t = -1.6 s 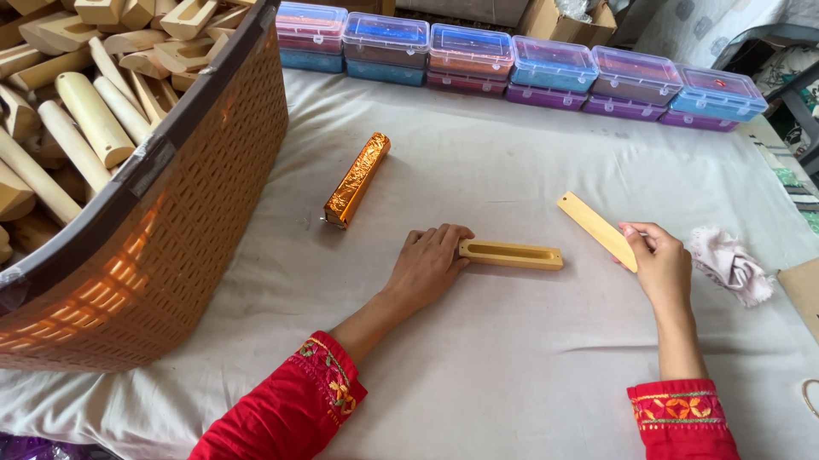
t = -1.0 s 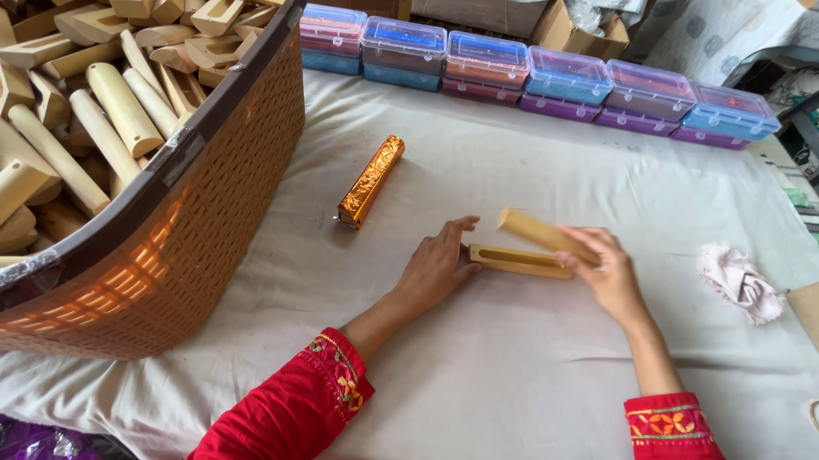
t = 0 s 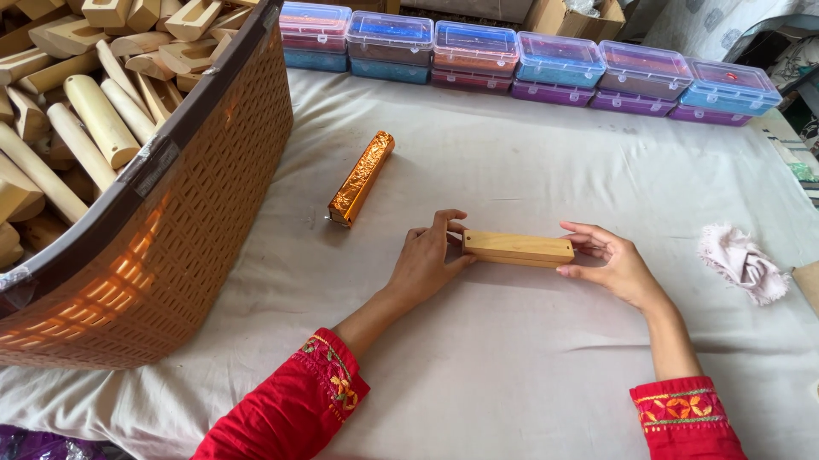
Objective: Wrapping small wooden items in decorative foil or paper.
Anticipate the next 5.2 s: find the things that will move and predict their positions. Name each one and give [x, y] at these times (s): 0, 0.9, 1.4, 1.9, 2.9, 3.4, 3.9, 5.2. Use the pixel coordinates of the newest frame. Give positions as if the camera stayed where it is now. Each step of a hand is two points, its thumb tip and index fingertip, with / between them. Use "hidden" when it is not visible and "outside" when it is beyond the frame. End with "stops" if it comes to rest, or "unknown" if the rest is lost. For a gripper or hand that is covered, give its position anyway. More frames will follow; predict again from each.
blue and silver foil sheet: hidden hidden hidden outside [690, 215] [474, 263] [463, 287] [481, 266]
left hand: [473, 260]/[461, 218] [472, 261]/[461, 217] [474, 263]/[461, 218] [489, 274]/[470, 233] [486, 255]/[465, 211] [449, 203]/[467, 206] [435, 211]/[435, 211] [442, 222]/[454, 204]
right hand: [562, 274]/[562, 225] [555, 275]/[558, 222] [556, 277]/[563, 220] outside [732, 197]/[728, 196] [485, 237]/[477, 221] [469, 251]/[468, 205] unknown

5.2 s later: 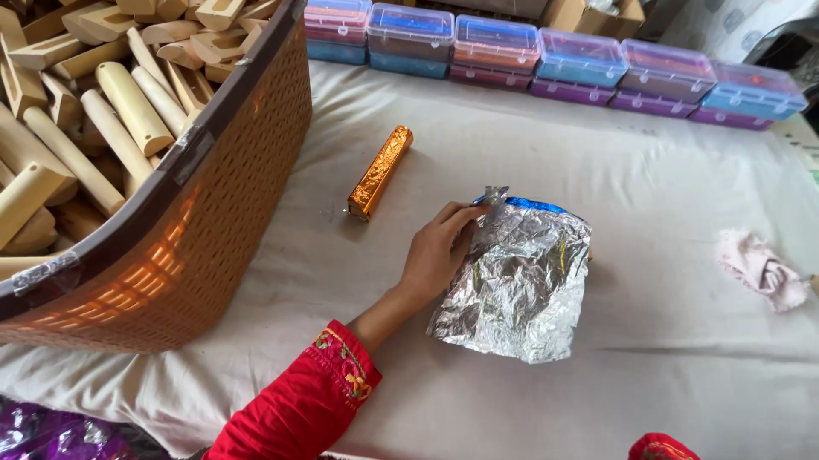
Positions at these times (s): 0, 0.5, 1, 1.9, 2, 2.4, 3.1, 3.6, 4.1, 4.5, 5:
grooved wooden holder half: [563, 265] [563, 265] [563, 265] [563, 265] [563, 265] [563, 265] [563, 265] [563, 265] [563, 265] [542, 255] [489, 279]
smooth wooden holder half with a hole: [564, 252] [564, 252] [564, 252] [564, 252] [564, 252] [564, 252] [564, 252] [564, 252] [564, 252] [544, 244] [491, 261]
blue and silver foil sheet: [514, 277] [517, 277] [488, 264] [479, 267] [480, 269] [505, 264] [522, 243] [567, 238] [475, 237] [473, 235] [488, 223]
left hand: [473, 229]/[487, 210] [475, 228]/[482, 200] [476, 231]/[477, 200] [466, 230]/[469, 205] [463, 232]/[470, 204] [475, 228]/[468, 188] [487, 239]/[451, 171] [514, 297]/[531, 290] [482, 245]/[473, 200] [486, 259]/[466, 213] [509, 287]/[504, 243]

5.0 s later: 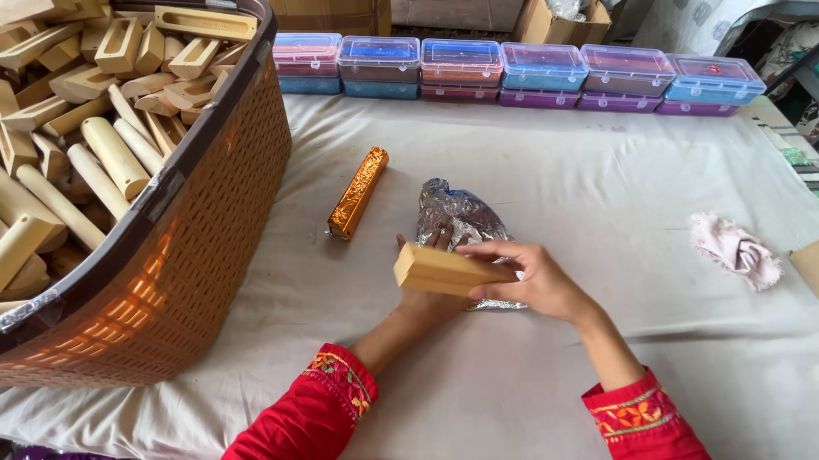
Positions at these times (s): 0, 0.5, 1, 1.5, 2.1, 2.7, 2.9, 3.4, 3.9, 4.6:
grooved wooden holder half: [454, 282] [488, 268] [492, 280] [484, 279] [485, 275] [488, 278] [487, 274] [493, 275] [496, 269] hidden
smooth wooden holder half with a hole: [456, 264] [490, 254] [493, 266] [485, 267] [486, 262] [485, 265] [487, 261] [495, 267] [498, 261] hidden
blue and silver foil sheet: [461, 230] [484, 239] [498, 252] [501, 257] [500, 252] [500, 255] [500, 245] [509, 251] [505, 248] [500, 253]
left hand: [487, 290]/[479, 248] [459, 295]/[452, 237] [457, 299]/[452, 241] [460, 289]/[461, 255] outside unknown
right hand: [481, 287]/[471, 242] [501, 281]/[501, 248] [509, 287]/[505, 263] [508, 281]/[506, 251] [504, 295]/[500, 260] [505, 295]/[507, 262] [508, 294]/[503, 256] [508, 291]/[508, 257] [509, 287]/[515, 254] [512, 258]/[510, 252]

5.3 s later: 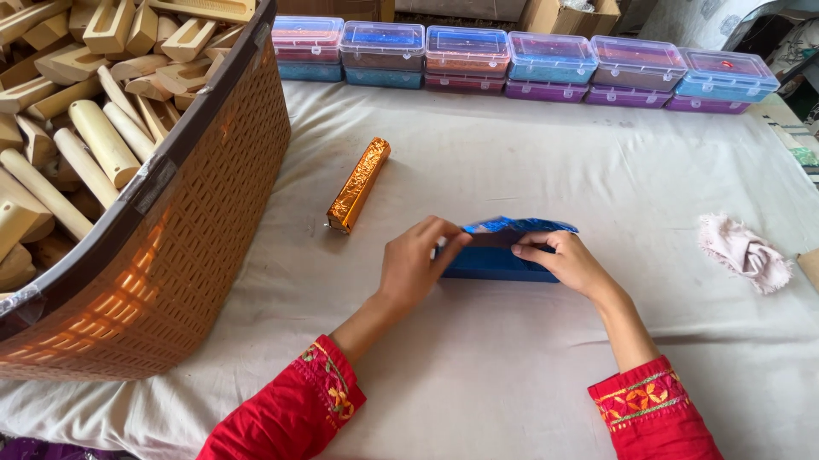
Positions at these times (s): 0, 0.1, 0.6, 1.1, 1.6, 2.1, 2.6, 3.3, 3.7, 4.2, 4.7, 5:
blue and silver foil sheet: [504, 250] [513, 251] [501, 257] [499, 261] [510, 251] [507, 248] [505, 246] [494, 250] [493, 252] [493, 250] [483, 255] [482, 257]
left hand: [462, 239]/[455, 234] [470, 253]/[465, 249] [575, 443]/[589, 431] [569, 441]/[578, 431] [482, 283]/[492, 272] [472, 278]/[485, 245] [470, 275]/[481, 237] [474, 274]/[466, 225] [460, 245]/[440, 208] [462, 244]/[455, 235] [443, 251]/[467, 227] [455, 258]/[470, 241]
right hand: [516, 252]/[515, 255] [518, 252]/[514, 253] [523, 255]/[515, 251] [523, 257]/[514, 253] [519, 250]/[511, 248] [519, 242]/[514, 239] [507, 279]/[508, 240] [510, 280]/[508, 243] [510, 282]/[516, 242] [508, 282]/[516, 246] [496, 277]/[503, 208] [501, 269]/[496, 251]

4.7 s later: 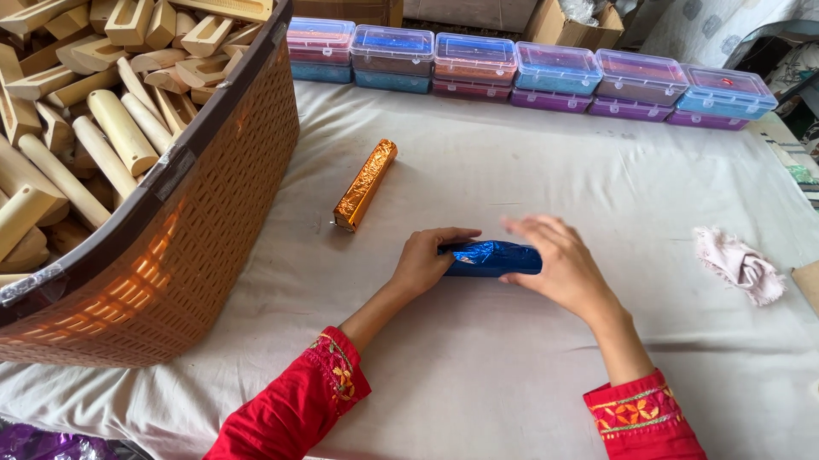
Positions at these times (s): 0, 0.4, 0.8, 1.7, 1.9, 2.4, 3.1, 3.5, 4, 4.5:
blue and silver foil sheet: [491, 258] [490, 260] [491, 256] [492, 252] [492, 252] [465, 215] [405, 187] [391, 182] [385, 182] [378, 188]
pale pink cloth rag: [738, 264] [738, 264] [738, 264] [738, 264] [738, 264] [738, 264] [738, 264] [738, 264] [738, 264] [712, 247]
left hand: [452, 254]/[476, 231] [464, 260]/[479, 244] [465, 259]/[479, 244] [477, 264]/[474, 238] [474, 263]/[475, 237] [449, 242]/[435, 214] [401, 210]/[380, 206] [371, 194]/[364, 183] [380, 220]/[340, 167] [394, 216]/[342, 163]
right hand: [504, 280]/[514, 213] [509, 272]/[505, 254] [509, 261]/[503, 245] [507, 260]/[502, 240] [507, 258]/[503, 240] [521, 241]/[514, 219] [518, 245]/[511, 231] [519, 245]/[511, 232] [642, 227]/[660, 207] [716, 253]/[718, 244]

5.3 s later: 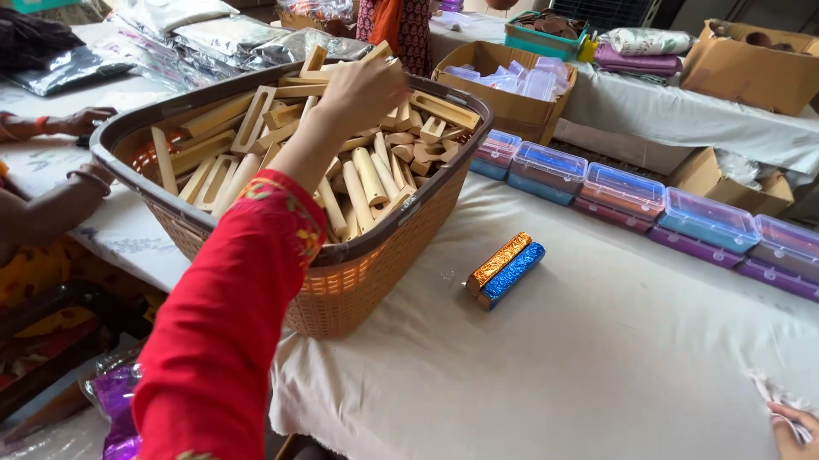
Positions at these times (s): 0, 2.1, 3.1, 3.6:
pale pink cloth rag: [776, 394] [762, 392] [757, 380] [803, 410]
pair of rounded wooden pieces: hidden [326, 115] [352, 114] [590, 383]
left hand: [406, 91]/[389, 96] [356, 120]/[339, 82] [366, 156]/[357, 102] [607, 418]/[646, 400]
right hand: [772, 413]/[768, 407] [766, 417]/[754, 411] [760, 399]/[763, 386] [768, 417]/[773, 398]

